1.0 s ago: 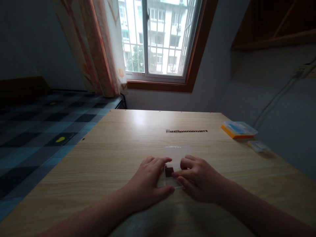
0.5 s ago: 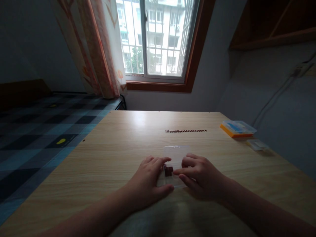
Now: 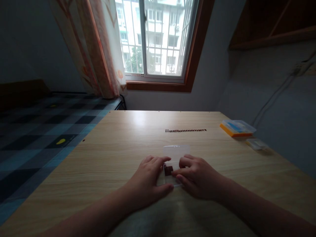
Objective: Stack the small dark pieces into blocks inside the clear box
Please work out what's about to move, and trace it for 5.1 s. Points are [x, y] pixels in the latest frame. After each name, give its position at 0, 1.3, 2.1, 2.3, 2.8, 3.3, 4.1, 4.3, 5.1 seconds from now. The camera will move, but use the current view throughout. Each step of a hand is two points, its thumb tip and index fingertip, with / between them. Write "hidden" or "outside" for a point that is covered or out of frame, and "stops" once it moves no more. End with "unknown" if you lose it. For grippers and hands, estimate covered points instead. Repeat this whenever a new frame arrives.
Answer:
right hand: [179, 178]/[176, 180] [179, 173]/[178, 178] [176, 190]/[168, 183] [174, 192]/[167, 183] [174, 191]/[167, 182] [203, 159]/[193, 157] [176, 136]/[171, 130] [169, 134]/[166, 128] [169, 134]/[166, 126]

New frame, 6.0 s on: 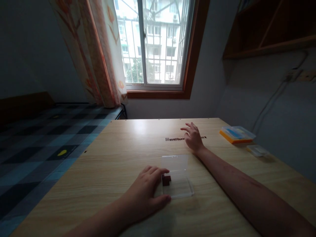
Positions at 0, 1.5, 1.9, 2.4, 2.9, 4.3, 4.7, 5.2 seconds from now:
small dark brown piece: hidden hidden hidden [176, 140] [178, 144] [192, 156] [178, 185] [178, 187]
small dark brown piece: hidden hidden hidden hidden [179, 145] [187, 158] stops
right hand: [187, 134]/[181, 130] [176, 140]/[174, 139] [178, 142]/[175, 139] [176, 143]/[175, 142] [179, 145]/[178, 145] [194, 157]/[193, 158] [181, 186]/[181, 190] [183, 185]/[181, 189]

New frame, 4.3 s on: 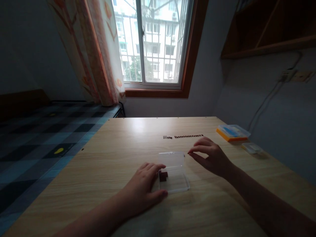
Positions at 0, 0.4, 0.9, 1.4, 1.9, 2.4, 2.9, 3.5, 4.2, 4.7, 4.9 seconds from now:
small dark brown piece: [188, 153] [174, 181] [175, 183] [173, 183] [170, 180] stops
small dark brown piece: [184, 155] [184, 155] [184, 155] [184, 155] [184, 155] [184, 155] [184, 155] [185, 155] [188, 168] [176, 179] [176, 181]
right hand: [191, 154]/[189, 155] [177, 182]/[177, 186] [180, 181]/[177, 185] [181, 184]/[180, 190] [179, 184]/[176, 188] [178, 184]/[176, 188] [183, 175]/[176, 175] [188, 157]/[185, 155] [192, 170]/[188, 170] [180, 182]/[177, 185] [182, 180]/[178, 183]

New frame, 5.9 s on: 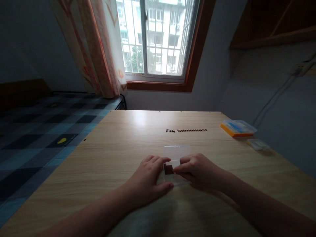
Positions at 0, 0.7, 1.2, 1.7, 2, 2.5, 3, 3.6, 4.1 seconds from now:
small dark brown piece: [167, 130] [167, 130] [167, 130] [167, 130] [167, 131] [167, 131] [168, 132] [194, 132] [184, 173]
right hand: [179, 175]/[178, 178] [184, 163]/[177, 163] [187, 138]/[183, 130] [171, 134]/[167, 129] [170, 134]/[166, 133] [168, 135]/[167, 131] [170, 135]/[168, 134] [195, 134]/[193, 133] [187, 179]/[182, 174]

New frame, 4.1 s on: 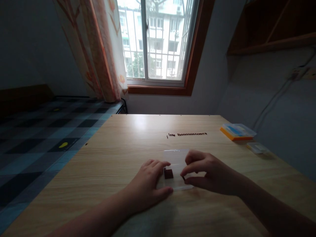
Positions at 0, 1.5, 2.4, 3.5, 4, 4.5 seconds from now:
small dark brown piece: [184, 178] [174, 172] stops
small dark brown piece: [167, 137] [167, 137] [167, 137] [167, 137] [168, 139] [194, 140]
right hand: [188, 183]/[182, 179] [178, 175]/[175, 179] [179, 174]/[175, 178] [172, 139]/[167, 135] [170, 140]/[169, 139] [195, 141]/[194, 139]

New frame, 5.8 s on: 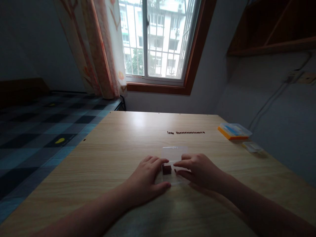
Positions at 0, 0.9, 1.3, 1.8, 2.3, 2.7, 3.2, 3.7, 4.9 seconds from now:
right hand: [179, 172]/[174, 169] [178, 170]/[173, 173] [178, 171]/[177, 175] [180, 170]/[178, 173] [178, 170]/[174, 173] [178, 169]/[174, 174] [196, 142]/[190, 140] [175, 138]/[171, 131] [174, 138]/[172, 137]

